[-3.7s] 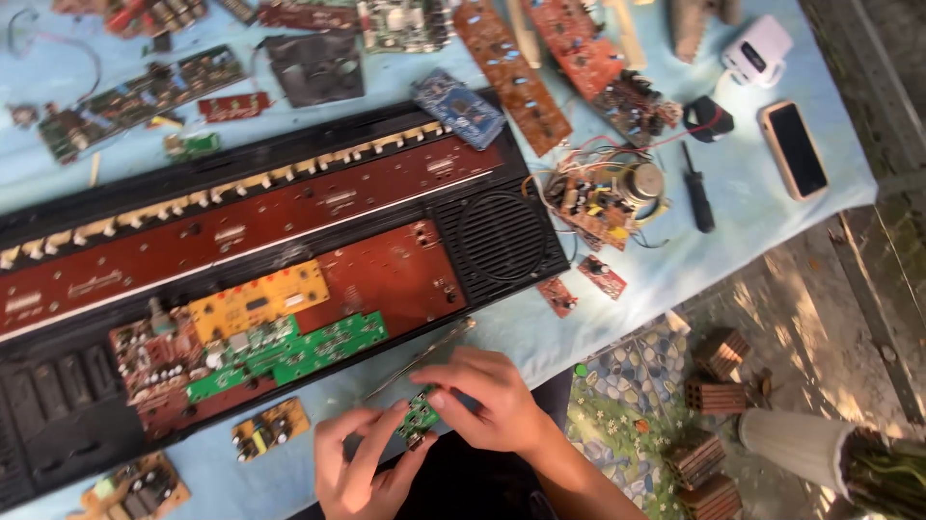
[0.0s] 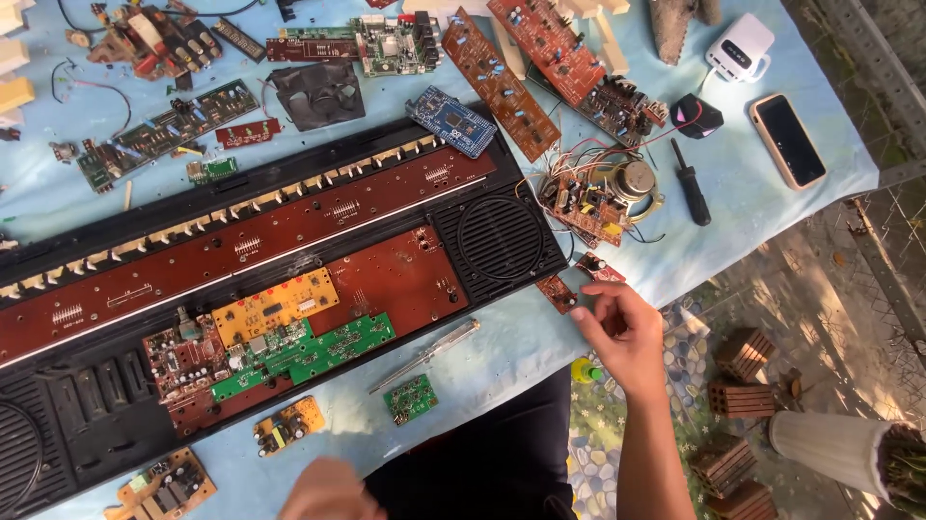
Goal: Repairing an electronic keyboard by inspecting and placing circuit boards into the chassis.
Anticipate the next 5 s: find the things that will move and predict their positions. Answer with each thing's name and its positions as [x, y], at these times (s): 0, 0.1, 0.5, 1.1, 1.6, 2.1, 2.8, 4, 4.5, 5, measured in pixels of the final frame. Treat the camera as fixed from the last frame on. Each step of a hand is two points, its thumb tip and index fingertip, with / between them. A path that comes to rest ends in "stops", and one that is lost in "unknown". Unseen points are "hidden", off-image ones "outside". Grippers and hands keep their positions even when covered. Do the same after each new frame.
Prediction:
small brown circuit board: [557, 293] [557, 293] [564, 300] [360, 298] [356, 291] [349, 301] [344, 302] [336, 301] [336, 301] [362, 294]
left hand: [357, 494]/[347, 506] [396, 444]/[398, 481] [398, 437]/[379, 464] [402, 430]/[383, 459] [403, 429]/[382, 458] stops
right hand: [580, 304]/[588, 291] [569, 306]/[580, 290] [587, 310]/[589, 306] [385, 283]/[378, 283] [380, 284]/[365, 270] [375, 294]/[360, 279] [369, 297]/[356, 284] [347, 353]/[336, 319] [342, 336]/[325, 295] [385, 289]/[378, 273]

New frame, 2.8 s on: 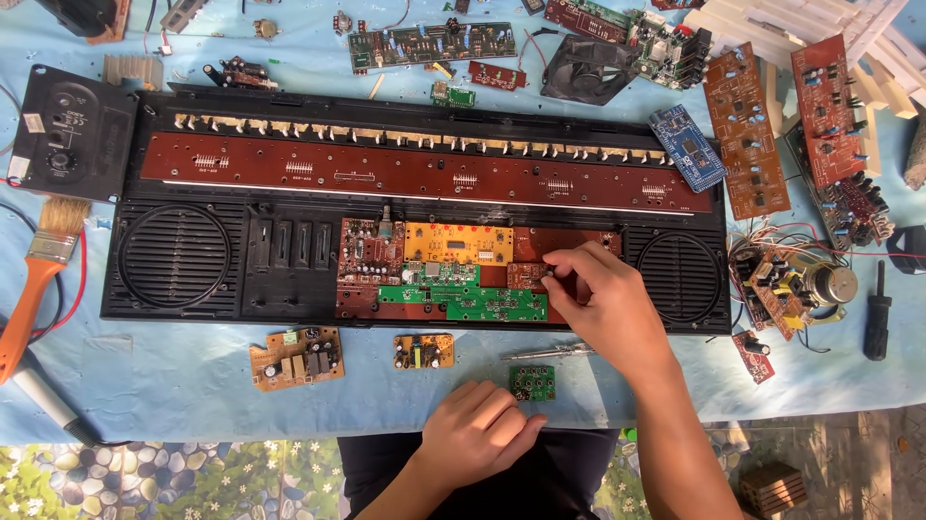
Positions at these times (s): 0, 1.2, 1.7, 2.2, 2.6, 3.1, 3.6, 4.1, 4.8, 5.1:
small brown circuit board: [530, 276] [541, 274] [541, 274] [545, 275] [553, 300] [496, 413] [319, 321] [321, 313] [321, 307] [326, 305]
left hand: [544, 417]/[506, 431] [544, 417]/[505, 431] [544, 416]/[505, 431] [545, 418]/[507, 430] [544, 423]/[510, 429] [503, 426]/[495, 403] [320, 337]/[316, 309] [312, 330]/[319, 295] [310, 317]/[311, 276] [292, 313]/[294, 252]
right hand: [549, 282]/[546, 264] [509, 322]/[512, 286] [525, 307]/[525, 263] [569, 281]/[568, 263] [574, 297]/[569, 294] [515, 401]/[514, 399] [554, 431]/[549, 418] [590, 415]/[586, 406] [593, 410]/[592, 404] [596, 409]/[593, 404]

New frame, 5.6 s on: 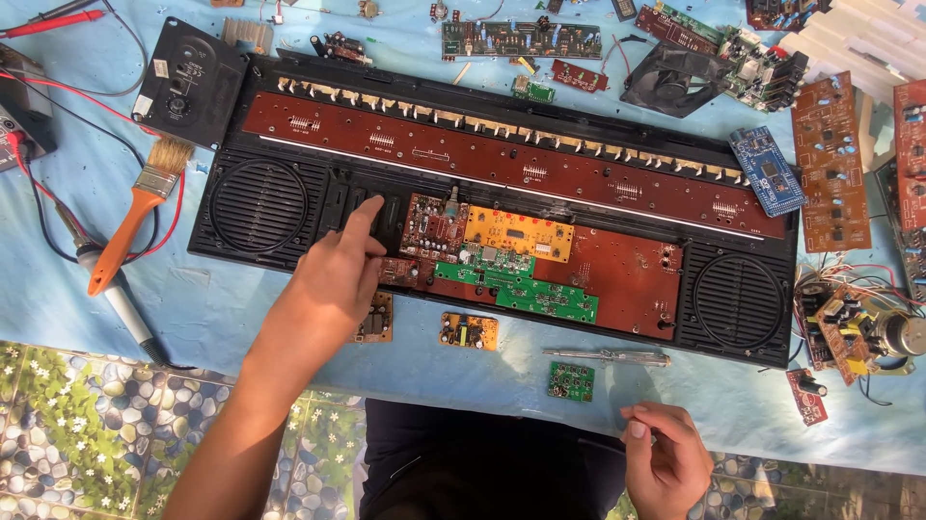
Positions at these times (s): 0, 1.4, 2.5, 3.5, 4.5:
small brown circuit board: [399, 272] [399, 272] [457, 329] [609, 448] [607, 433]
left hand: [375, 263]/[379, 205] [369, 252]/[374, 194] [422, 334]/[420, 248] [589, 444]/[601, 445] [604, 426]/[595, 421]
right hand: [641, 421]/[639, 414] [637, 416]/[635, 411] [648, 429]/[641, 418] [623, 470]/[613, 458] [610, 435]/[619, 430]

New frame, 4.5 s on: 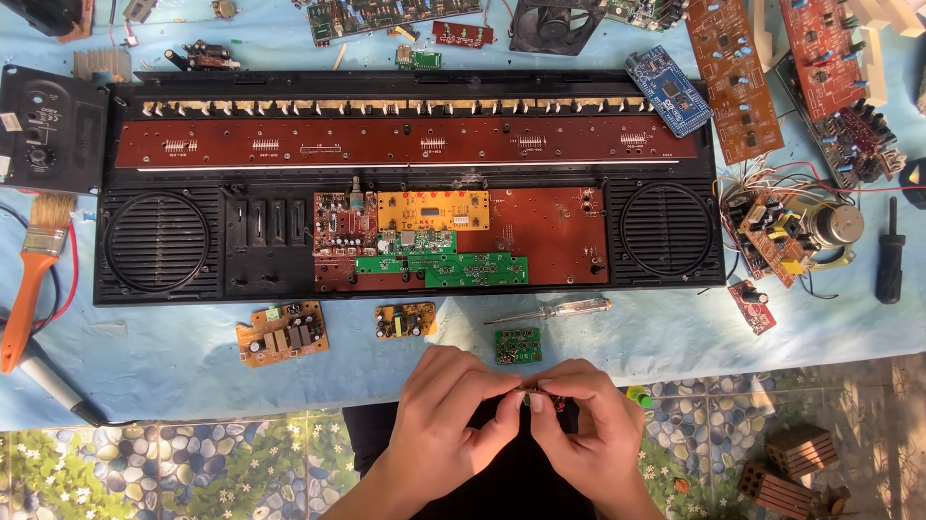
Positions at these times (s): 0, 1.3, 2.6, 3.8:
small brown circuit board: [535, 393] [603, 390] [682, 324] [682, 324]
tan circuit board with yellow transformer: [777, 240] [777, 240] [777, 240] [846, 280]
left hand: [519, 389]/[511, 386] [536, 395]/[535, 367] [481, 366]/[453, 397] [488, 362]/[458, 398]
right hand: [536, 394]/[544, 387] [627, 402]/[642, 387] [736, 305]/[787, 296] [846, 312]/[837, 311]

